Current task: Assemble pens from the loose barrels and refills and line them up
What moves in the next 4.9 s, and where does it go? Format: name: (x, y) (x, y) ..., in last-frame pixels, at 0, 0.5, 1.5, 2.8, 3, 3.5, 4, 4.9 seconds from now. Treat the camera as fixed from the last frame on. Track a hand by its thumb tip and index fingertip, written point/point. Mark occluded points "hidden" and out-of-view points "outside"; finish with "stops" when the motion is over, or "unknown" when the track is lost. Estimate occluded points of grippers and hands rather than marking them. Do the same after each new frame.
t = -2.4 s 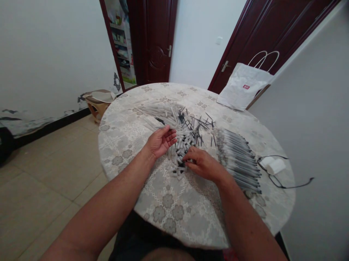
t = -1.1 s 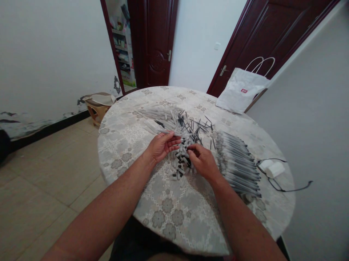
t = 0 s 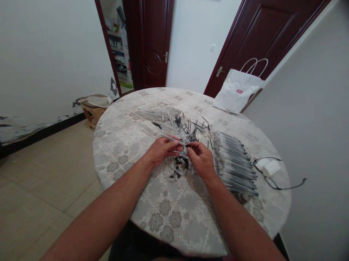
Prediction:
clear pen barrel with refill: (172, 139) (172, 140) (174, 142) (175, 143) (175, 143) (175, 141) (192, 138) (193, 143)
left hand: (180, 142)/(179, 141) (180, 143)/(179, 142) (181, 144)/(180, 143) (181, 144)/(180, 145) (183, 145)/(181, 145) (181, 144)/(179, 145) (183, 154)/(185, 150) (179, 145)/(177, 142)
right hand: (188, 149)/(188, 146) (190, 147)/(187, 152) (188, 150)/(187, 151) (189, 149)/(188, 157) (190, 149)/(188, 154) (187, 152)/(184, 150) (203, 144)/(204, 141) (211, 143)/(210, 142)

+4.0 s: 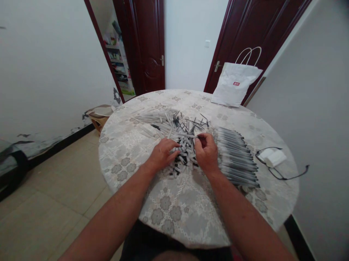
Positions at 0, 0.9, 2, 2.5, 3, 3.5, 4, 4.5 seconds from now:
clear pen barrel with refill: (187, 135) (188, 140) (178, 139) (167, 138) (167, 141) (182, 143) (227, 142) (228, 140)
left hand: (179, 152)/(181, 148) (175, 144)/(173, 141) (166, 135)/(165, 132) (160, 132)/(160, 130) (160, 132)/(161, 131) (178, 143)/(177, 141) (174, 138)/(172, 140) (168, 136)/(167, 137)
right hand: (197, 140)/(198, 137) (204, 139)/(204, 137) (192, 143)/(191, 142) (179, 151)/(176, 147) (178, 150)/(175, 152) (189, 145)/(188, 145) (234, 144)/(229, 143) (235, 145)/(229, 142)

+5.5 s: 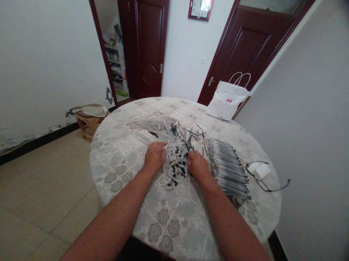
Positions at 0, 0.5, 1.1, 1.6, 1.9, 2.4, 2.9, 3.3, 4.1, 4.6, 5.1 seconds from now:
clear pen barrel: hidden (162, 146) (161, 143) (160, 143) (162, 144) (176, 148) (182, 151) (179, 151) (169, 145) stops
black pen refill: hidden (190, 150) (194, 146) (198, 144) (197, 145) (186, 148) (184, 152) (181, 152) hidden hidden hidden
small black pen tip: hidden hidden hidden hidden hidden hidden hidden hidden (194, 172) (197, 160) (193, 149)
left hand: (164, 150)/(169, 144) (167, 152)/(168, 148) (164, 142)/(164, 141) (162, 140)/(164, 141) (163, 140)/(164, 141) (170, 144)/(171, 146) (174, 149)/(175, 150) (175, 149)/(176, 149) (167, 142)/(168, 144) (171, 144)/(172, 145) (172, 144)/(172, 146)
right hand: (189, 158)/(188, 156) (194, 155)/(190, 153) (202, 147)/(198, 146) (214, 145)/(207, 145) (210, 145)/(204, 146) (193, 150)/(186, 147) (196, 153)/(189, 151) (191, 155)/(186, 152) (199, 175)/(196, 176) (198, 163)/(197, 163) (193, 151)/(192, 150)

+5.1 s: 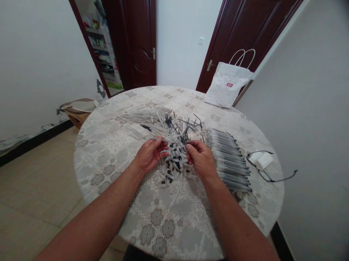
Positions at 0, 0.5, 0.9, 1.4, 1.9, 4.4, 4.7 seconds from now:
clear pen barrel: (162, 140) (165, 141) (165, 142) (166, 143) (165, 144) (166, 145) (176, 140)
left hand: (163, 140)/(164, 140) (165, 141)/(166, 141) (166, 142)/(166, 142) (167, 142)/(167, 143) (167, 143)/(167, 144) (168, 144)/(169, 146) (150, 136)/(153, 139)
right hand: (187, 146)/(186, 144) (183, 148)/(184, 146) (183, 148)/(184, 146) (183, 149)/(182, 147) (182, 151)/(183, 148) unknown

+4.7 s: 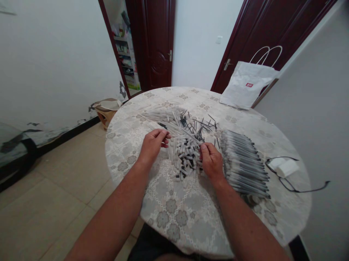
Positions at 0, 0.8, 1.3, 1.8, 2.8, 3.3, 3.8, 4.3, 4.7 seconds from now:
clear pen barrel: (191, 137) (192, 141) (194, 140) (189, 141) (186, 142) (187, 143) (191, 147) (190, 143) (185, 146)
left hand: (168, 132)/(170, 135) (177, 152)/(177, 147) (183, 154)/(184, 148) (176, 140)/(175, 138) (174, 143)/(172, 137) (174, 142)/(173, 138) (179, 146)/(178, 146) (172, 141)/(172, 138) (169, 137)/(166, 140)
right hand: (203, 146)/(199, 150) (203, 147)/(200, 144) (204, 147)/(200, 144) (205, 147)/(200, 143) (202, 149)/(200, 145) (204, 148)/(201, 144) (207, 146)/(205, 144) (206, 146)/(204, 145) (200, 149)/(199, 147)

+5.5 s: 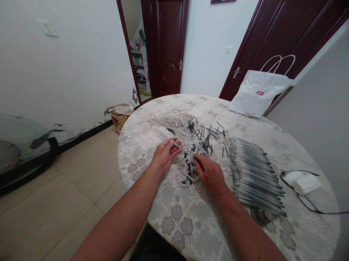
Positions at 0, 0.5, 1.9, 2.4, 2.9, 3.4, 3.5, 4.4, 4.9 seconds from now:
clear pen barrel: (184, 151) (185, 150) (248, 146) hidden hidden hidden hidden hidden hidden
left hand: (175, 141)/(176, 140) (176, 141)/(177, 141) (178, 150)/(177, 146) (178, 153)/(179, 150) (174, 152)/(175, 147) (173, 152)/(176, 149) (174, 153)/(176, 150) (182, 157)/(184, 155) (181, 154)/(184, 155)
right hand: (195, 162)/(191, 157) (196, 158)/(192, 155) (256, 151)/(253, 150) (231, 151)/(229, 150) (202, 158)/(202, 157) (181, 169)/(183, 169) (184, 168)/(186, 168) (191, 162)/(194, 163) (211, 151)/(207, 153)

